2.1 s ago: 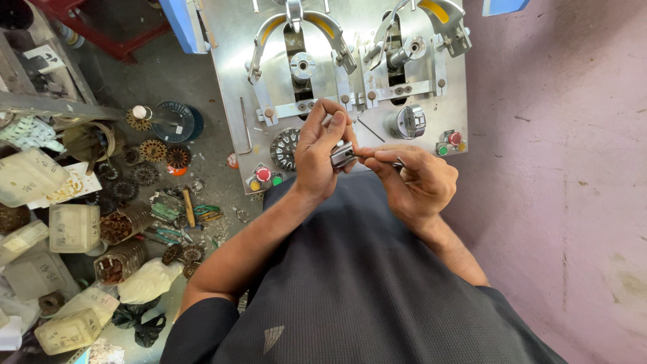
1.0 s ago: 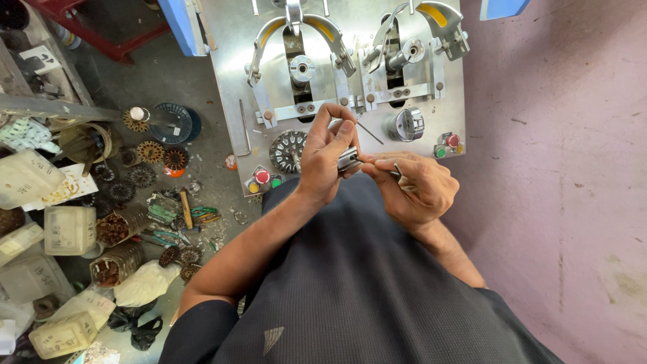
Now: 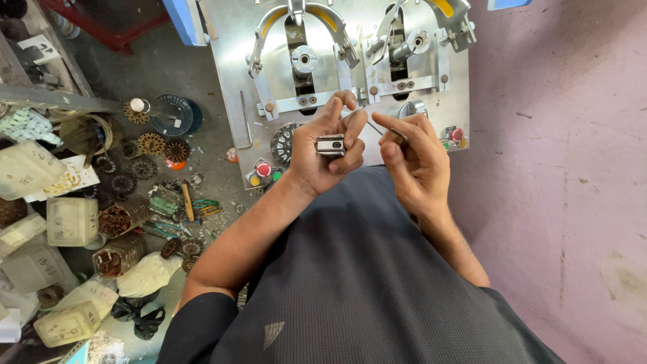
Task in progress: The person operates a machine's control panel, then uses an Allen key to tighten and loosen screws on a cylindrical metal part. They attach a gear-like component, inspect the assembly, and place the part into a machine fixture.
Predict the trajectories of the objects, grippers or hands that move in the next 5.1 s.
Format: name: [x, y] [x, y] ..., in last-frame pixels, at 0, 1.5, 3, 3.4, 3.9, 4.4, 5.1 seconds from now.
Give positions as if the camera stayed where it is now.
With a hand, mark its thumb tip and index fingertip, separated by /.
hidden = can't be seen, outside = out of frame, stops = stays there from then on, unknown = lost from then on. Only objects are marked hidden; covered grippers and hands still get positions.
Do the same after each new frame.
small slotted metal slider block: [330, 146] [343, 148] [329, 142] [360, 132] [410, 96] [433, 77] [440, 119]
dark slotted stator disc with shaft: [286, 145] [286, 145] [286, 145] [286, 145] [286, 145] [292, 144] [361, 126]
small Allen key: [395, 132] hidden [361, 129] [375, 132] stops
left hand: [329, 98]/[350, 107] [347, 103]/[359, 107] [337, 119]/[333, 120] [357, 110]/[357, 112] [324, 149]/[300, 113] [310, 158]/[292, 124] [390, 101]/[363, 65]
right hand: [384, 141]/[382, 115] [373, 155]/[357, 143] [360, 130]/[365, 128] [365, 149]/[370, 110] [424, 92]/[408, 86] [441, 84]/[427, 64] [446, 127]/[450, 95]

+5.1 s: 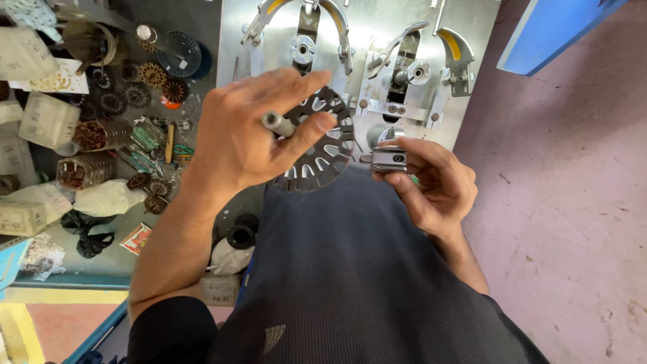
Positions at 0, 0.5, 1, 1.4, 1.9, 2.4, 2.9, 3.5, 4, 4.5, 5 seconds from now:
small slotted metal slider block: [388, 160] [404, 165] [410, 172] [371, 123] [361, 127] [364, 123] [364, 123] [368, 115] [375, 115] [375, 117] [377, 125]
dark slotted stator disc with shaft: [308, 140] [338, 141] [361, 152] [328, 125] [328, 128] [333, 122] [336, 121] [337, 113] [338, 121] [339, 125] [341, 133]
left hand: [332, 126]/[321, 81] [385, 166]/[366, 70] [409, 194]/[398, 81] [361, 66]/[345, 65] [353, 75]/[323, 88] [356, 75]/[326, 80] [356, 77]/[329, 78] [359, 69]/[337, 88] [338, 96]/[348, 138] [340, 102]/[349, 141] [340, 102]/[351, 143]
right hand: [392, 170]/[404, 140] [401, 174]/[429, 148] [399, 177]/[431, 154] [380, 120]/[371, 108] [369, 123]/[358, 115] [369, 122]/[360, 112] [367, 122]/[360, 110] [375, 112]/[368, 104] [387, 95]/[367, 106] [395, 97]/[369, 110] [385, 117]/[369, 116]

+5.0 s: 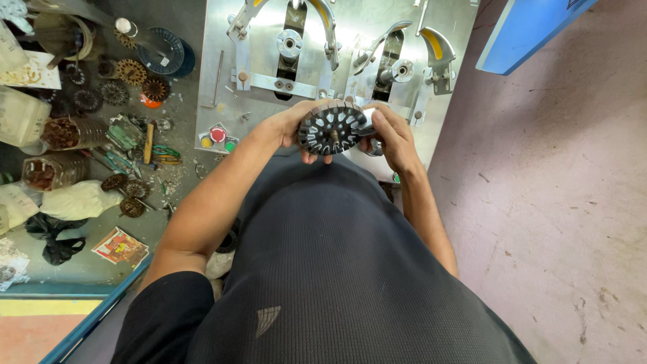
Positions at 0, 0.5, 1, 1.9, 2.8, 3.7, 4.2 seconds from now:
small slotted metal slider block: [367, 121] [380, 112] [355, 130] [269, 111] [279, 122] [282, 131] [288, 129]
dark slotted stator disc with shaft: [332, 128] [269, 118] [255, 114] hidden hidden [165, 86] [165, 86]
round flanged steel winding head: [310, 124] [310, 124] [310, 124] [309, 121] [313, 125] [297, 133] [301, 130]
left hand: [331, 99]/[341, 139] [268, 113]/[256, 93] [268, 124]/[251, 99] [259, 103]/[270, 100] [279, 111]/[277, 110] [282, 125]/[282, 99] [289, 125]/[287, 101]
right hand: [375, 113]/[359, 113] [380, 121]/[388, 104] [350, 140]/[365, 124] [297, 137]/[310, 123] [315, 147]/[332, 133] [287, 161]/[316, 151] [290, 156]/[315, 140]

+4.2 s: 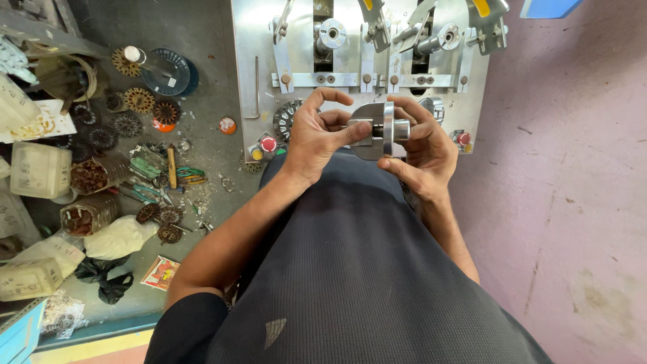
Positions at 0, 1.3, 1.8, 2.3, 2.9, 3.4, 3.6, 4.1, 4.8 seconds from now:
small slotted metal slider block: [359, 132] [354, 126] [363, 114] [374, 144] hidden hidden hidden [390, 148] [355, 141]
round flanged steel winding head: [379, 130] [374, 126] [386, 115] [406, 133] [471, 194] [462, 210] [461, 209] [416, 152] [377, 145]
left hand: [364, 128]/[350, 102] [370, 126]/[357, 81] [377, 116]/[352, 70] [401, 143]/[366, 93] [454, 225]/[436, 195] [455, 233]/[455, 219] [450, 234]/[461, 218] [407, 156]/[386, 92] [362, 149]/[360, 117]
right hand: [380, 161]/[401, 139] [360, 159]/[386, 110] [390, 144]/[399, 111] [414, 173]/[421, 122] [485, 223]/[479, 153] [499, 209]/[474, 168] [489, 212]/[485, 185] [404, 198]/[424, 151] [372, 177]/[399, 158]

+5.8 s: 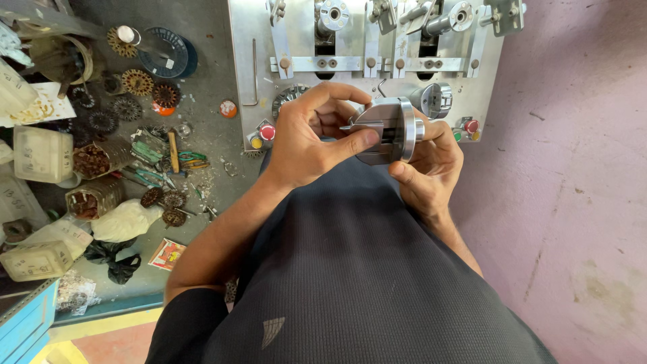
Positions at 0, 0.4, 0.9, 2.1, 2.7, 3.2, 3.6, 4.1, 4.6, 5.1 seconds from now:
small slotted metal slider block: [364, 133] [363, 137] [365, 137] [372, 145] [359, 141] [364, 136] [401, 135] [439, 133] [471, 91] [488, 63]
round flanged steel winding head: [387, 130] [387, 134] [388, 135] [396, 144] [379, 139] [383, 136] [416, 132] [443, 117] [477, 77] [488, 53]
left hand: [374, 137]/[368, 102] [373, 142]/[365, 102] [375, 144]/[365, 103] [386, 153]/[382, 111] [370, 152]/[361, 112] [374, 145]/[369, 104] [427, 138]/[413, 103] outside outside outside
right hand: [395, 167]/[412, 138] [390, 170]/[411, 142] [392, 172]/[412, 145] [396, 176]/[418, 155] [381, 171]/[401, 152] [384, 165]/[405, 154] [434, 146]/[403, 122] [474, 124]/[425, 106] [507, 84]/[469, 67] [518, 52]/[489, 56]

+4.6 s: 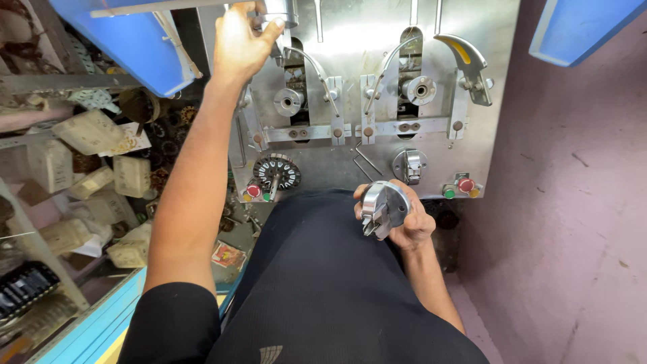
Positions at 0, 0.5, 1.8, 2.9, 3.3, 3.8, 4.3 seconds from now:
small slotted metal slider block: [373, 224] [394, 196] [416, 199] [298, 250] [267, 285] [238, 299] hidden
round flanged steel winding head: [384, 207] [401, 179] [416, 179] [312, 246] [277, 284] [249, 296] [243, 284]
left hand: [278, 22]/[265, 15] [243, 18]/[236, 6] [207, 99]/[201, 90] [289, 248]/[292, 237] [261, 291]/[262, 275] [243, 296]/[246, 271] [220, 287]/[236, 258]
right hand: [412, 222]/[382, 192] [432, 185]/[413, 175] [450, 175]/[423, 170] [330, 254]/[333, 244] [290, 297]/[299, 281] [246, 326]/[269, 309] [241, 337]/[245, 312]

